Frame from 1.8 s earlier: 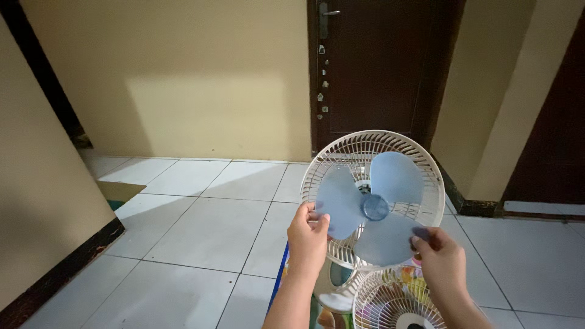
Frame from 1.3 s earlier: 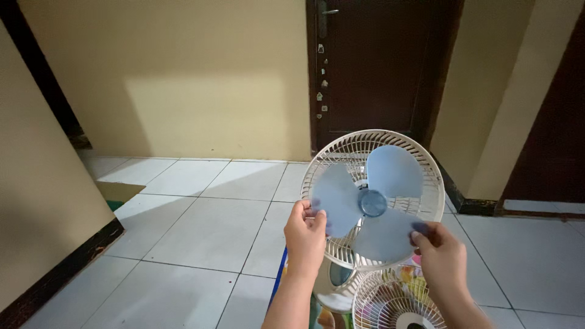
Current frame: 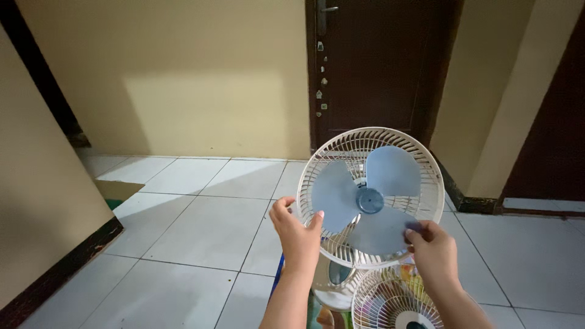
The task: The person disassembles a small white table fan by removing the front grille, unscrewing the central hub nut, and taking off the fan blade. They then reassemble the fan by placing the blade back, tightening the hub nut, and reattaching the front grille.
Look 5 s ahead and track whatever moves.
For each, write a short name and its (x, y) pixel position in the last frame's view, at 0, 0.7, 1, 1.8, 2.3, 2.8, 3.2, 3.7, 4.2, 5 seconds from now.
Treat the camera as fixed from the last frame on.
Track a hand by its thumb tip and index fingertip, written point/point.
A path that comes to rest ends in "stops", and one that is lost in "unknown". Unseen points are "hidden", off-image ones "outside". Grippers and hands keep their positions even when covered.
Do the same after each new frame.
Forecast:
left hand: (321, 212)/(291, 197) (325, 216)/(306, 208) (326, 216)/(308, 208) (324, 213)/(309, 206) (305, 213)/(306, 208) (308, 215)/(307, 206) (309, 214)/(309, 205) (309, 215)/(309, 207) (325, 235)/(320, 230) (384, 323)/(371, 320)
right hand: (409, 232)/(408, 231) (405, 228)/(419, 217) (388, 218)/(404, 198) (367, 215)/(377, 188) (367, 215)/(377, 188) (365, 211)/(381, 187) (363, 208)/(387, 198) (374, 217)/(398, 205) (384, 259)/(397, 251) (387, 328)/(392, 322)

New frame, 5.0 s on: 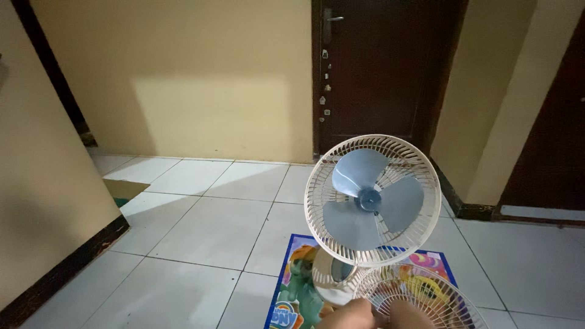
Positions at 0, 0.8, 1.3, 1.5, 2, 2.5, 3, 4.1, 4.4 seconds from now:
white hub nut: hidden hidden hidden hidden (384, 284) (387, 252) (388, 225) (377, 204) (376, 203)
left hand: (384, 319)/(371, 316) (377, 323)/(371, 318) (382, 311)/(377, 306) (388, 296)/(384, 293) (380, 256)/(380, 251) (361, 234)/(362, 226) (346, 227)/(346, 216) (338, 224)/(337, 214) (332, 222)/(331, 211)
right hand: (387, 325)/(392, 319) (381, 328)/(380, 318) (384, 324)/(380, 310) (387, 315)/(381, 300) (385, 293)/(392, 279) (384, 259)/(392, 248) (385, 232)/(392, 216) (375, 212)/(383, 196) (374, 212)/(382, 195)

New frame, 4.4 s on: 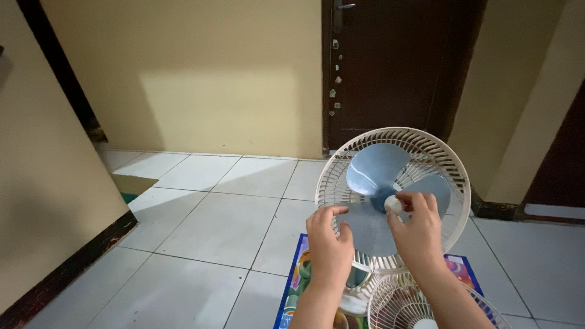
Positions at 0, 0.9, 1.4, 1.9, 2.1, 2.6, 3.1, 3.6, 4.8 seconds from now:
white hub nut: (393, 205) (403, 209) (411, 213) (415, 217) (421, 229) hidden hidden hidden (404, 207)
left hand: (346, 225)/(345, 212) (357, 234)/(356, 221) (358, 238)/(357, 224) (361, 232)/(354, 217) (368, 226)/(350, 203) (365, 213)/(312, 179) (347, 221)/(317, 197) stops
right hand: (391, 214)/(400, 196) (419, 211)/(407, 211) (428, 214)/(407, 212) (432, 218)/(410, 212) (430, 211)/(413, 212) (402, 209)/(416, 204) (397, 206)/(416, 201) (386, 216)/(396, 192) (382, 211)/(405, 190)

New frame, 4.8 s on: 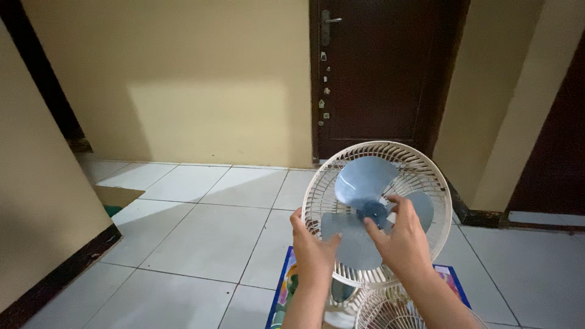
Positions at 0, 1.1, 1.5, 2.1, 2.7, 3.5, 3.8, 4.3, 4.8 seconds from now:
white hub nut: (392, 218) (380, 215) stops
right hand: (370, 222)/(393, 200) (376, 223)/(386, 204) (374, 224)/(381, 206) (370, 224)/(379, 208) (368, 217)/(387, 212) stops

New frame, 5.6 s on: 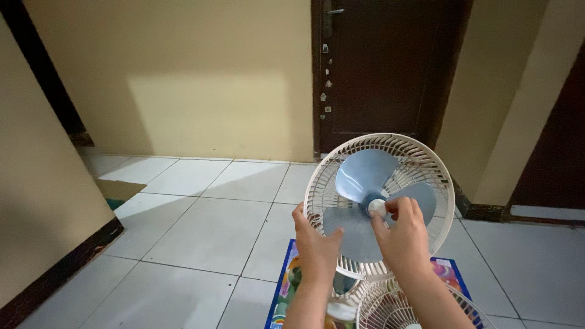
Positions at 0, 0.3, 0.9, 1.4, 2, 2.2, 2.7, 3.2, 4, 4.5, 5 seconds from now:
right hand: (374, 214)/(388, 209) (372, 215)/(388, 209) (375, 215)/(383, 205) (380, 223)/(378, 207) (372, 217)/(391, 202) (374, 214)/(389, 205) (378, 217)/(385, 203) (380, 223)/(375, 205) (374, 226)/(369, 207) (372, 218)/(385, 203) (377, 223)/(377, 205)

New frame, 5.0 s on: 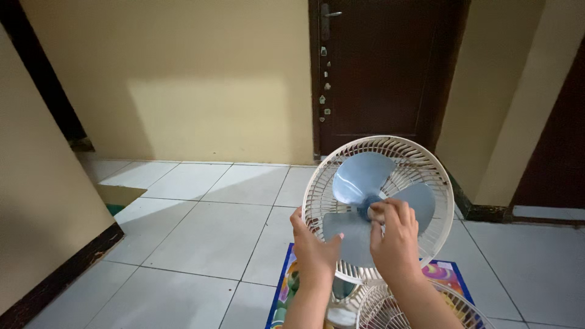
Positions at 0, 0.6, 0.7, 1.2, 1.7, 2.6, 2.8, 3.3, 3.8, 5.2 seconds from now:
right hand: (376, 225)/(375, 208) (370, 221)/(385, 200) (370, 220)/(387, 201) (374, 221)/(382, 203) (378, 225)/(376, 205) (370, 220)/(387, 202) (371, 221)/(385, 204) (376, 225)/(378, 204) stops

